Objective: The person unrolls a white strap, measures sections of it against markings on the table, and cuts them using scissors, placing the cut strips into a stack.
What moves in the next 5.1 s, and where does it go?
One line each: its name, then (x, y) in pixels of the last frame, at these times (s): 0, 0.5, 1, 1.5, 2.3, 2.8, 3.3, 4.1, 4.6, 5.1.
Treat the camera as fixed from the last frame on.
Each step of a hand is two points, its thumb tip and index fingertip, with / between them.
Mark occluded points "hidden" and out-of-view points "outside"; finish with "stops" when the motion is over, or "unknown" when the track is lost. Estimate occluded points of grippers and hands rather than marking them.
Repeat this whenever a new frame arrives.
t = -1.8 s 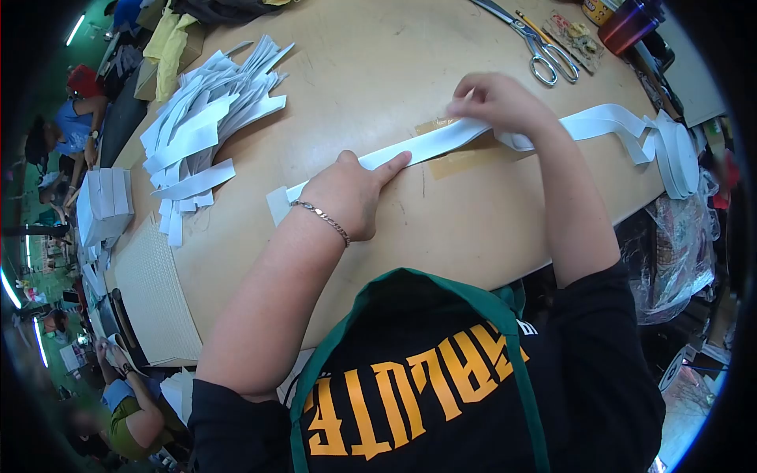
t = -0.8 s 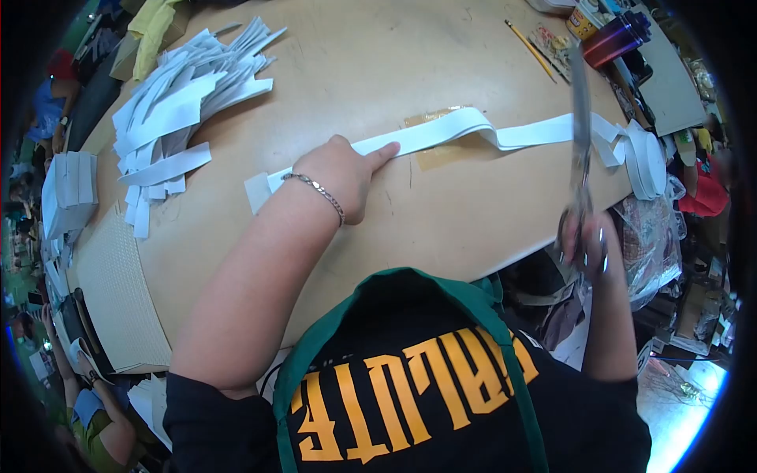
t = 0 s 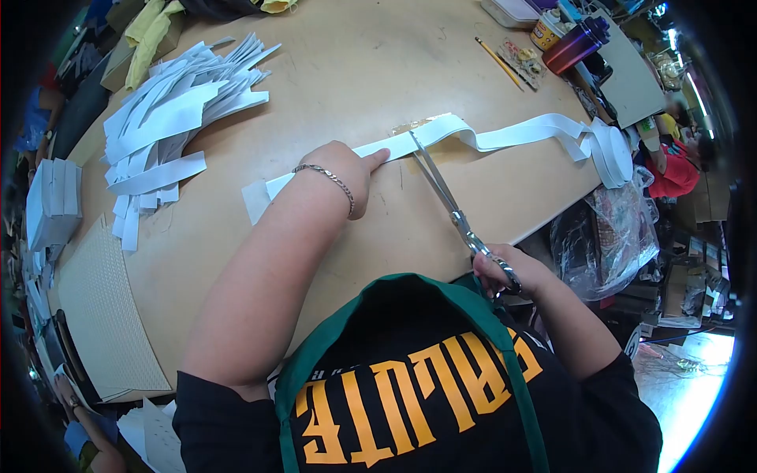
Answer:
large metal scissors: (460, 221) (451, 214) (449, 205) (451, 209) (487, 63) stops
long white strap: (473, 138) (474, 138) (474, 137) (472, 138) (524, 130) (524, 130) (524, 130) (524, 130) (512, 141) (528, 148)
short white strap pieces: hidden hidden hidden hidden (352, 162) (347, 163) (341, 165) (229, 154) (165, 146) (165, 146)
left hand: (343, 207)/(380, 158) (342, 206)/(379, 158) (340, 203)/(379, 156) (340, 200)/(380, 154) (342, 203)/(384, 154) (340, 204)/(384, 151) (344, 206)/(384, 154) (211, 177)/(205, 180) (416, 85)/(392, 53) (491, 157)/(489, 149)
right hand: (470, 253)/(478, 276) (454, 244)/(465, 277) (448, 238)/(469, 273) (444, 249)/(464, 273) (500, 81)/(508, 75) (446, 157)/(428, 139) (404, 154)/(397, 132) (416, 205)/(413, 161) (497, 163)/(505, 148) (523, 193)/(535, 154)

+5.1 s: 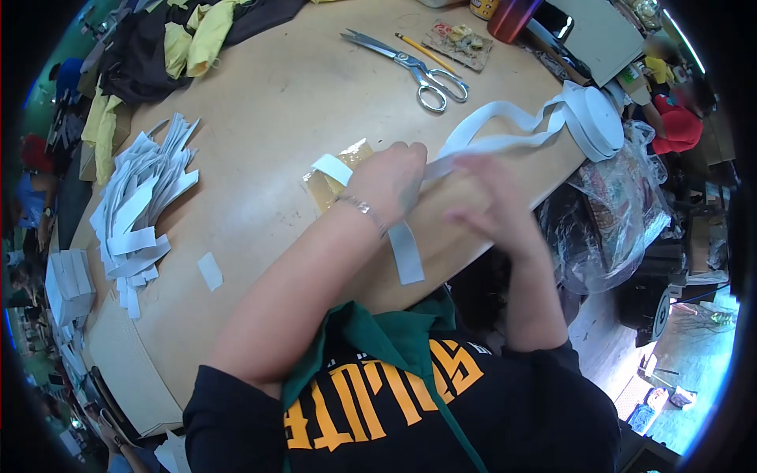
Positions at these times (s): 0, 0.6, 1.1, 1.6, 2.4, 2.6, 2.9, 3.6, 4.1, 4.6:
long white strap: (444, 162) (384, 163) (373, 186) (311, 287) (299, 310) (310, 321) (326, 319) (339, 322) (334, 327) (282, 285)
roll of white strap: (594, 121) (572, 111) (576, 114) (583, 121) stops
left hand: (409, 180)/(407, 170) (176, 330)/(172, 333) (165, 372)/(160, 373) (222, 361)/(219, 355) (264, 323)/(260, 310) (259, 324)/(251, 301) (260, 329)/(236, 289) (271, 326)/(266, 304) (258, 323)/(257, 298) (166, 299)/(168, 289)
right hand: (448, 217)/(456, 166) (579, 154)/(587, 122) (542, 117)/(545, 88) (377, 275)/(352, 135) (338, 295)/(302, 249) (268, 327)/(261, 300) (266, 307)/(264, 294) (283, 318)/(274, 297) (277, 326)/(278, 311) (458, 218)/(464, 197)

